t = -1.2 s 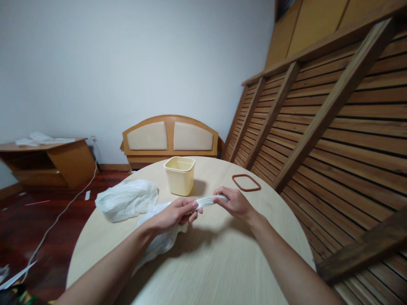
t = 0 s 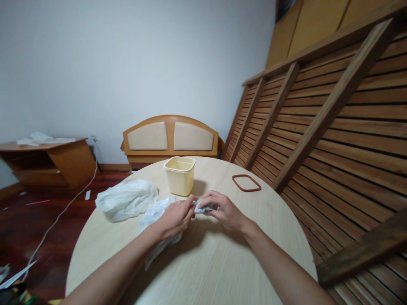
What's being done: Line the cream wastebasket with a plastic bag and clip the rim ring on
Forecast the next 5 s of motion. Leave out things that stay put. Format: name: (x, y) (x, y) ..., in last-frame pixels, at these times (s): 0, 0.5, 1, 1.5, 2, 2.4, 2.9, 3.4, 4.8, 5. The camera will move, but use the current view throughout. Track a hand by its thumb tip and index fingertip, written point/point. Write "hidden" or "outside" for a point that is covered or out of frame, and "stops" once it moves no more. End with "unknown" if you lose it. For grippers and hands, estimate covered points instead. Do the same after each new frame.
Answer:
white plastic bag: (164, 222) (166, 223) (166, 224) (172, 223) (171, 221) (168, 221) (168, 221) (174, 224) stops
left hand: (195, 207)/(199, 205) (201, 213)/(205, 206) (201, 206)/(203, 213) (201, 200)/(198, 206) (195, 195)/(194, 202) (194, 199)/(186, 194) (193, 200)/(189, 200) (192, 202)/(189, 201) (194, 204)/(197, 199) (195, 203)/(195, 199)
right hand: (202, 211)/(198, 211) (200, 214)/(197, 212) (201, 201)/(196, 201) (202, 198)/(203, 188) (205, 205)/(197, 197) (198, 205)/(192, 203) (201, 209)/(191, 207) (202, 205)/(197, 203) (198, 201)/(195, 199) (198, 201)/(198, 196)

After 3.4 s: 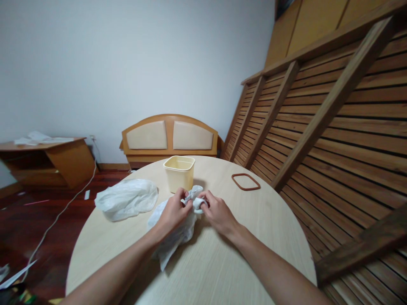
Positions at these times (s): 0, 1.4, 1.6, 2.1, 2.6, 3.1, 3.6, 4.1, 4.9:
left hand: (191, 201)/(189, 200) (194, 203)/(197, 198) (195, 202)/(194, 198) (196, 199)/(194, 195) (191, 202)/(194, 203) (196, 202)/(194, 199) stops
right hand: (202, 204)/(197, 202) (198, 200)/(195, 199) (198, 200)/(198, 195) (196, 199)/(196, 197) (199, 197)/(201, 194) (198, 198)/(197, 198) (198, 197)/(198, 198) (200, 195)/(198, 199) (201, 196)/(200, 194)

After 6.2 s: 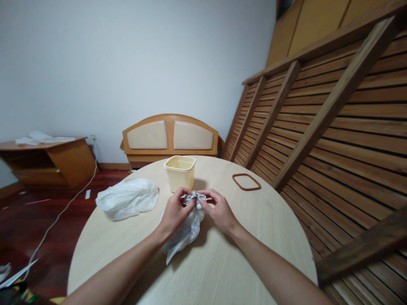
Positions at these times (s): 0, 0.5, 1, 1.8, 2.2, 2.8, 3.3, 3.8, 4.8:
white plastic bag: (184, 225) (190, 226) (191, 228) (209, 222) (211, 230) (216, 219) (227, 218) (261, 209) (261, 196)
left hand: (196, 198)/(192, 197) (200, 201)/(195, 198) (200, 202)/(199, 198) (204, 210)/(200, 191) (206, 247)/(203, 198) (208, 230)/(206, 200) (202, 225)/(201, 201) (201, 223)/(200, 207) (193, 212)/(192, 209)
right hand: (199, 200)/(196, 194) (197, 208)/(197, 200) (196, 212)/(200, 203) (209, 200)/(207, 189) (206, 232)/(198, 198) (211, 232)/(207, 194) (210, 212)/(212, 195) (242, 193)/(250, 189) (244, 182)/(248, 179)

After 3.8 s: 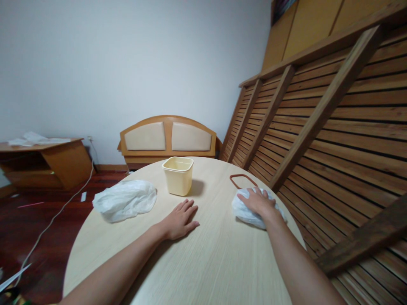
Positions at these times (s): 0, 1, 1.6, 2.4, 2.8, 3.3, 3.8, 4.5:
white plastic bag: (257, 208) (257, 195) stops
translucent white plastic bag: (125, 201) (125, 201) (125, 201) (159, 217) (171, 216) (196, 205) (188, 212) (204, 213)
left hand: (198, 224)/(197, 207) (190, 212)/(190, 210) (160, 199)/(154, 199) (188, 204)/(190, 204) (196, 233)/(198, 205) (188, 194)/(188, 197) (192, 193)/(190, 192) (198, 238)/(203, 228)
right hand: (239, 193)/(247, 189) (241, 182)/(245, 179) (206, 206)/(205, 197) (194, 229)/(192, 227) (207, 197)/(206, 200) (221, 181)/(221, 182) (202, 206)/(203, 186) (220, 189)/(216, 190)

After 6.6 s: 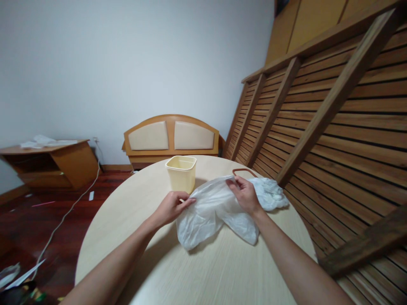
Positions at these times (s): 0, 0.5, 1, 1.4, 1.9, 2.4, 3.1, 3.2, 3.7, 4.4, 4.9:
translucent white plastic bag: (212, 208) (203, 211) (188, 202) (188, 207) (196, 211) (199, 220) (226, 248) (223, 248) (212, 258) (199, 217) (187, 209)
left hand: (196, 199)/(189, 209) (184, 186)/(185, 186) (152, 178)/(154, 177) (146, 177)/(150, 183) (194, 205)/(188, 193) (206, 232)/(204, 207) (216, 229)/(225, 233) (207, 216)/(215, 214) (199, 215)/(201, 209) (195, 230)/(196, 197) (182, 210)/(182, 200)
right hand: (227, 180)/(226, 184) (210, 214)/(215, 175) (227, 206)/(216, 195) (226, 209)/(221, 187) (219, 222)/(213, 196) (226, 200)/(221, 186) (211, 200)/(211, 195) (207, 213)/(205, 199) (207, 235)/(199, 216) (234, 213)/(219, 194) (219, 224)/(216, 214)

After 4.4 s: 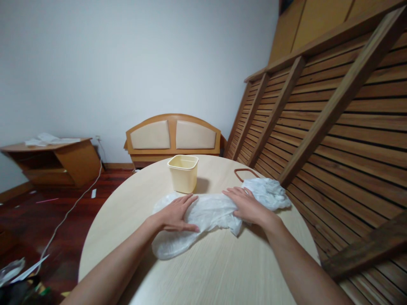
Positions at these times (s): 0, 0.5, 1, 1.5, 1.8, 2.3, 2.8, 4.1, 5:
translucent white plastic bag: (200, 216) (188, 209) (185, 203) (191, 195) (191, 205) (185, 213) (174, 226) (176, 223) (183, 227)
left hand: (197, 229)/(197, 196) (184, 209)/(184, 199) (180, 201)/(179, 198) (181, 195)/(177, 200) (194, 207)/(194, 190) (201, 217)/(205, 212) (203, 205)/(208, 197) (184, 181)/(184, 184) (200, 240)/(198, 198)
right hand: (236, 213)/(221, 193) (220, 223)/(217, 214) (227, 204)/(223, 206) (236, 181)/(234, 180) (229, 187)/(231, 181) (233, 196)/(231, 187) (211, 199)/(204, 189) (219, 192)/(215, 190) (220, 208)/(217, 206)

